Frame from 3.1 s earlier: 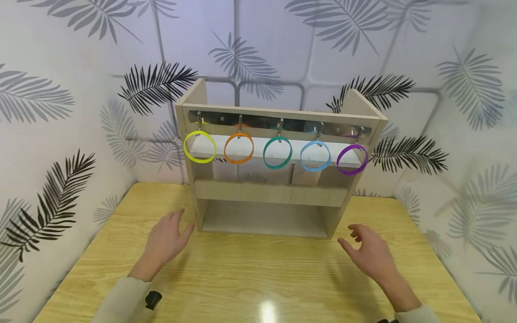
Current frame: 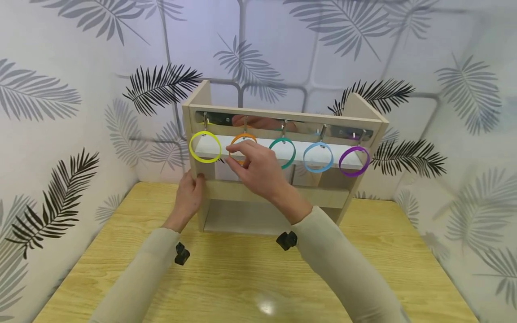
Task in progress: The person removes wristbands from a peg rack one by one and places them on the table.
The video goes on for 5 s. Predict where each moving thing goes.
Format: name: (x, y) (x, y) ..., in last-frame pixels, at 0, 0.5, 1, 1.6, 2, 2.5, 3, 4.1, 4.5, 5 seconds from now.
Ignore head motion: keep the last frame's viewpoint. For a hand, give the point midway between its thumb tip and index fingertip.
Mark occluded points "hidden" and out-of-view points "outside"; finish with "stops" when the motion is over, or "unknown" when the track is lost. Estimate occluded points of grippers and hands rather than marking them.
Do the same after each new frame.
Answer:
yellow wristband: (205, 147) (205, 147) (205, 147) (202, 147) (202, 148) (206, 148) (206, 149) (234, 176) (243, 187) (247, 206)
right hand: (230, 157) (226, 148) (221, 144) (218, 144) (219, 147) (220, 144) (222, 142) (248, 166) (256, 178) (261, 194)

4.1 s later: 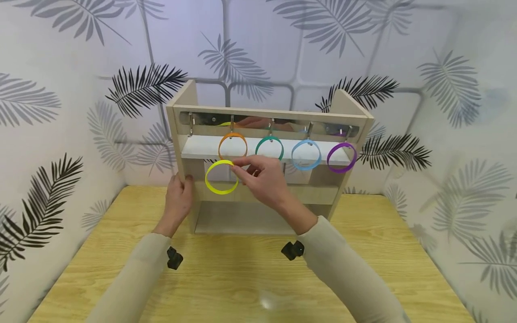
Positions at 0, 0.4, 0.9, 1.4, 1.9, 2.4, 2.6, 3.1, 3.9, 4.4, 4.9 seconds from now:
yellow wristband: (222, 177) (232, 188) (238, 206) (241, 219) (238, 225) (233, 232) (232, 236) (233, 243) (231, 250) (228, 252) (225, 252)
right hand: (236, 166) (245, 177) (250, 194) (252, 205) (248, 211) (244, 217) (242, 221) (243, 227) (242, 233) (239, 236) (236, 237)

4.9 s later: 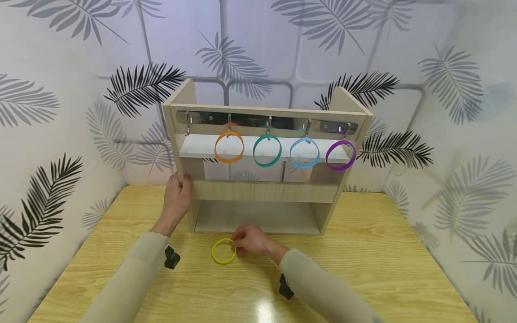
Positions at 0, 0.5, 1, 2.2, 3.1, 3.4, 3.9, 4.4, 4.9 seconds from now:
right hand: (236, 236) (235, 236) (238, 232) (247, 211) (252, 180) (250, 169) (248, 153) (245, 144) (242, 144)

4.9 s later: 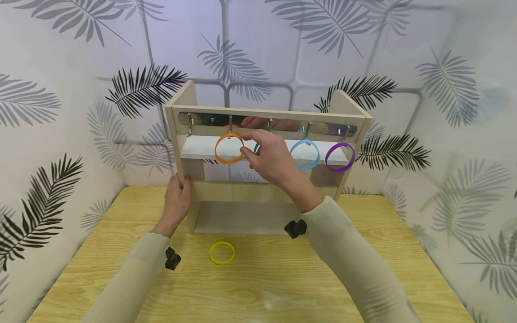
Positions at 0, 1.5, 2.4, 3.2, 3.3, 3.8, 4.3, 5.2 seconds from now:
orange wristband: (229, 148) (226, 150) (230, 163) (242, 185) (242, 190) (244, 212) (246, 227) (252, 243)
right hand: (243, 146) (240, 145) (243, 151) (252, 174) (252, 178) (253, 199) (254, 211) (258, 226)

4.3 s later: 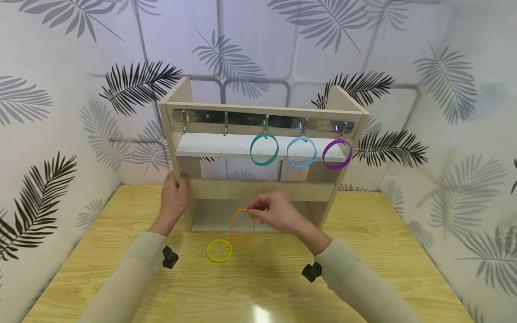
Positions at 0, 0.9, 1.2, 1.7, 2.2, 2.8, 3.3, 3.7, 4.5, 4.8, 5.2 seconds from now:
orange wristband: (242, 225) (249, 241) (250, 244) (250, 245) stops
right hand: (251, 209) (255, 224) (255, 226) (256, 226) (255, 226) (255, 228) (256, 230) (259, 225) (261, 214) (264, 206) (268, 193)

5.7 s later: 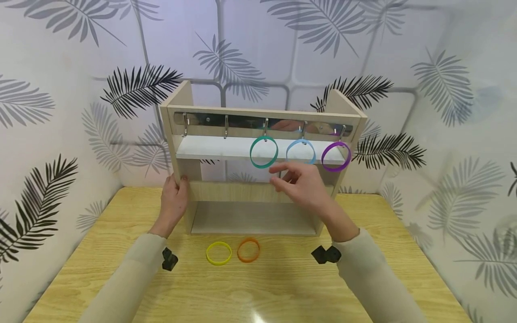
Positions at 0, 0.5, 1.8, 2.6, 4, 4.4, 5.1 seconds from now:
teal wristband: (263, 152) (263, 152) (261, 152) (261, 153) (256, 176) (258, 186) (264, 206)
right hand: (270, 176) (274, 159) (271, 148) (272, 148) (269, 165) (270, 175) (274, 194)

